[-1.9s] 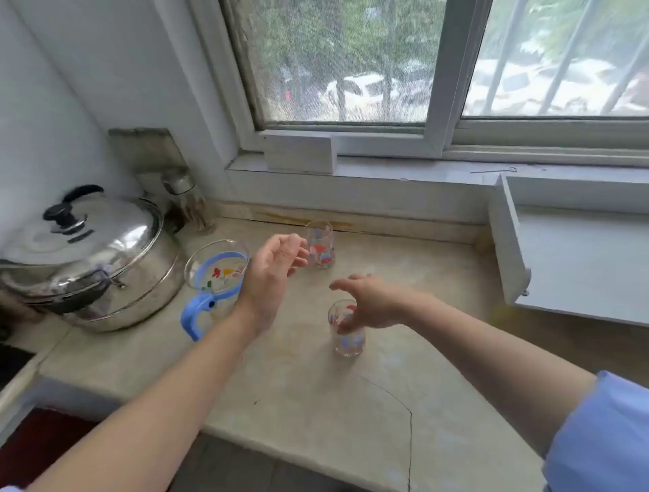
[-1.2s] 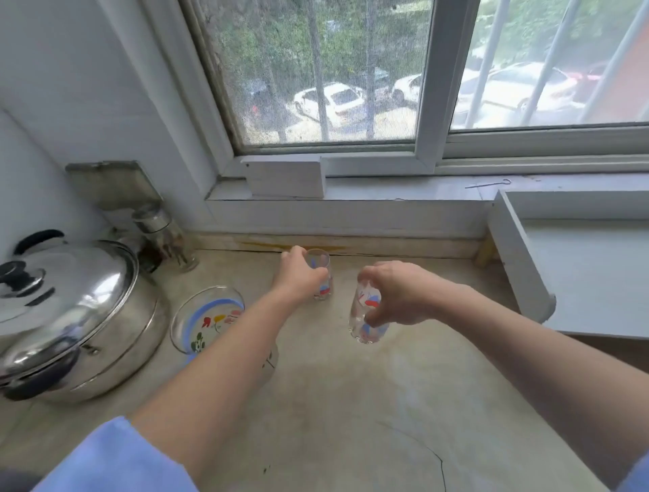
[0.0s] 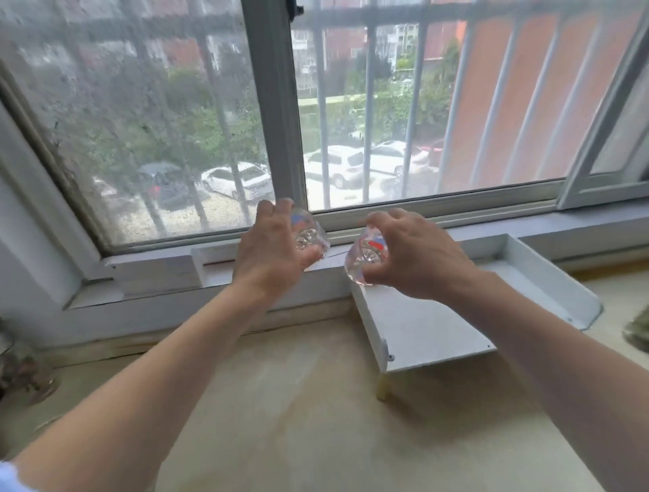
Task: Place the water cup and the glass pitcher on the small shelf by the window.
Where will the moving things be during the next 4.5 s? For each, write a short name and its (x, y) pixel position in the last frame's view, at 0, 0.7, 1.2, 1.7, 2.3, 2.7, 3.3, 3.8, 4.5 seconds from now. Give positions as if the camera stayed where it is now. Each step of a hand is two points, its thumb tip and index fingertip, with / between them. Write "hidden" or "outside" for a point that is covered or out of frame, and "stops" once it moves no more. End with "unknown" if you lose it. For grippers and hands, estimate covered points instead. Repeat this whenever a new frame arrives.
small patterned drinking glass: (307, 234) (395, 266) (388, 266) (385, 265) (385, 265) (385, 265) (385, 265) (385, 265) hidden
small patterned drinking glass: (366, 258) (435, 265) (418, 263) stops
glass pitcher with blue handle: (83, 479) (83, 479) (83, 479) (83, 479) (83, 479) (83, 479) (99, 463) (175, 322) (434, 255)
left hand: (324, 245)/(296, 201) (410, 263)/(391, 235) (407, 249)/(384, 233) (399, 251)/(377, 219) (168, 379)/(159, 360) outside outside (104, 354)/(123, 335) (419, 248)/(428, 241)
right hand: (356, 264)/(363, 219) (433, 262)/(436, 240) (407, 251)/(412, 235) (411, 235)/(411, 208) (213, 350)/(197, 318) (79, 450)/(89, 418) (89, 426)/(109, 376) (195, 259)/(195, 292) (495, 188)/(487, 226)

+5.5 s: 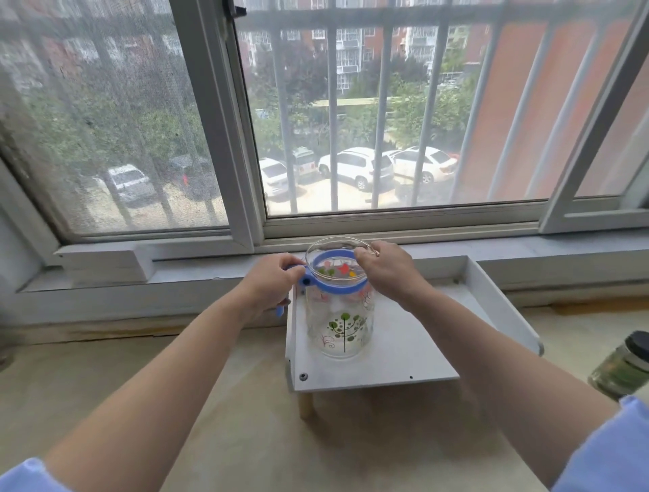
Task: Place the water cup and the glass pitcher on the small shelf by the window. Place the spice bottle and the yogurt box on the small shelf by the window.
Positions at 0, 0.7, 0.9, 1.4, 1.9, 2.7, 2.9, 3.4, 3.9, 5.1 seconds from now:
round green spice bottle with black cap: (623, 367) (623, 367) (623, 367) (623, 367) (623, 367) (629, 371) (612, 370) outside (542, 258) (390, 271)
square clear spice bottle with black cap: outside outside outside outside outside outside outside outside (633, 233) (415, 272)
left hand: (303, 265)/(308, 267) (418, 239)/(427, 221) (595, 319)/(628, 304) unknown
right hand: (356, 245)/(362, 254) (457, 223)/(460, 202) (638, 304)/(635, 270) unknown

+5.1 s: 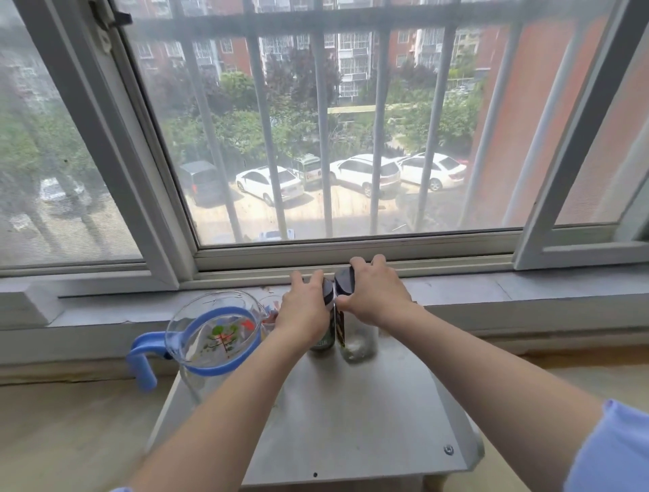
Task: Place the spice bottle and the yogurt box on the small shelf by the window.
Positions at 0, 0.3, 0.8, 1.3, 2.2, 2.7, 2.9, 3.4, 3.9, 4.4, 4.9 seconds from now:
round green spice bottle with black cap: (323, 320) (311, 312) stops
square clear spice bottle with black cap: (354, 321) (345, 301) stops
small white lidded jar: outside outside outside outside outside outside outside outside outside (456, 354) (406, 335)
clear yogurt tub with colorful label: outside outside outside outside outside outside outside outside outside outside (560, 334)
left hand: (325, 303)/(324, 284) (315, 318)/(306, 257) (626, 328)/(616, 267) outside outside outside outside outside outside (493, 397)/(466, 319) (418, 341)/(416, 301)
right hand: (332, 297)/(351, 271) (335, 313)/(358, 251) (620, 315)/(637, 267) outside outside outside outside outside outside outside (560, 355)/(553, 272)

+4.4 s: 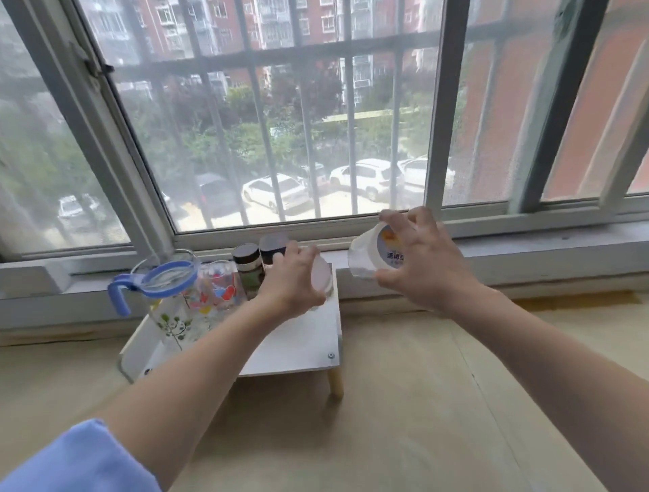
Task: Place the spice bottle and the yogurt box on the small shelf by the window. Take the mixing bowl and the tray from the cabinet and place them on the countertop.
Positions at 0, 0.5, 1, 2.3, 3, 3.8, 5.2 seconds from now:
small white lidded jar: (319, 278) (320, 286) (319, 282) (315, 262) stops
clear yogurt tub with colorful label: (374, 253) (368, 258) (349, 260) (307, 303) stops
left hand: (324, 294)/(316, 251) (316, 282)/(322, 257) (316, 256)/(324, 240) (304, 307)/(300, 271) (287, 255)/(285, 228) (591, 358)/(628, 335) outside
right hand: (370, 270)/(377, 212) (358, 264)/(364, 217) (337, 263)/(340, 215) (299, 299)/(307, 266) (298, 255)/(297, 236) outside/(615, 310) outside

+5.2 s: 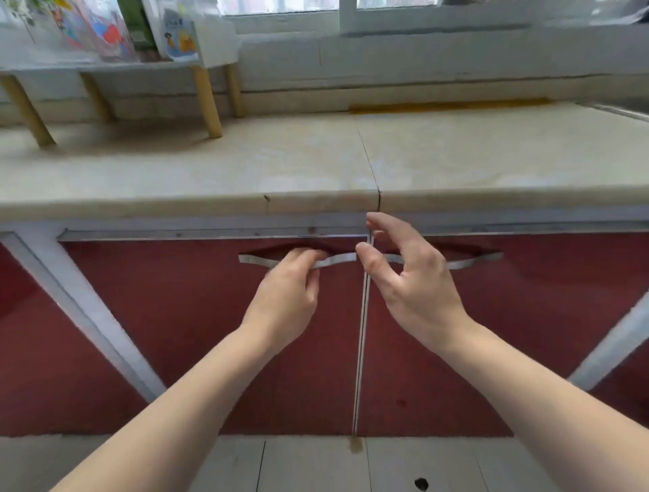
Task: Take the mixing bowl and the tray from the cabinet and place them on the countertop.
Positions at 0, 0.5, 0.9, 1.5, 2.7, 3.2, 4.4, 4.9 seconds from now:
red cabinet door with metal handle: (238, 335) (263, 352) (242, 412) (92, 486) (120, 366) stops
red cabinet door with metal handle: (497, 335) (497, 335) (497, 335) (497, 335) (497, 335) (482, 340) outside outside
left hand: (317, 269)/(329, 252) (316, 306)/(314, 296) (282, 453)/(244, 443) outside (201, 356)/(214, 330) (368, 305)/(378, 287) outside outside
right hand: (359, 244)/(364, 211) (361, 288)/(346, 277) (235, 331)/(213, 365) outside (258, 333)/(255, 289) (402, 273)/(406, 265) outside outside

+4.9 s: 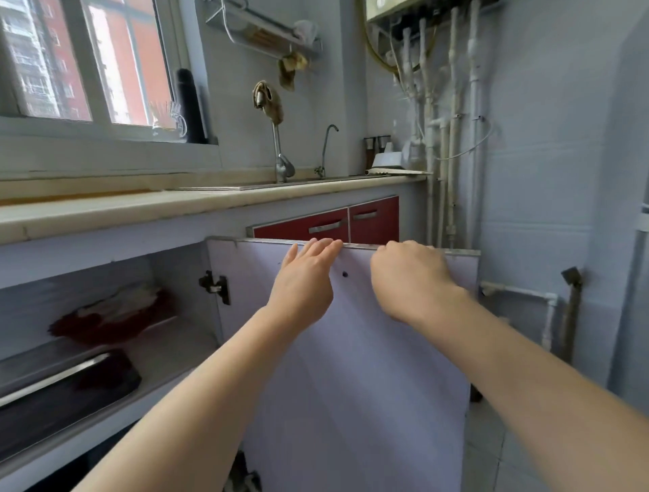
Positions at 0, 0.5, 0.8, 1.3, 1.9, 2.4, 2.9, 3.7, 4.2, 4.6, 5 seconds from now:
left hand: (309, 270)/(337, 231) (291, 270)/(309, 239) (12, 383)/(44, 349) unknown
right hand: (393, 269)/(380, 261) (333, 274)/(332, 236) (128, 356)/(131, 316) outside outside outside outside unknown

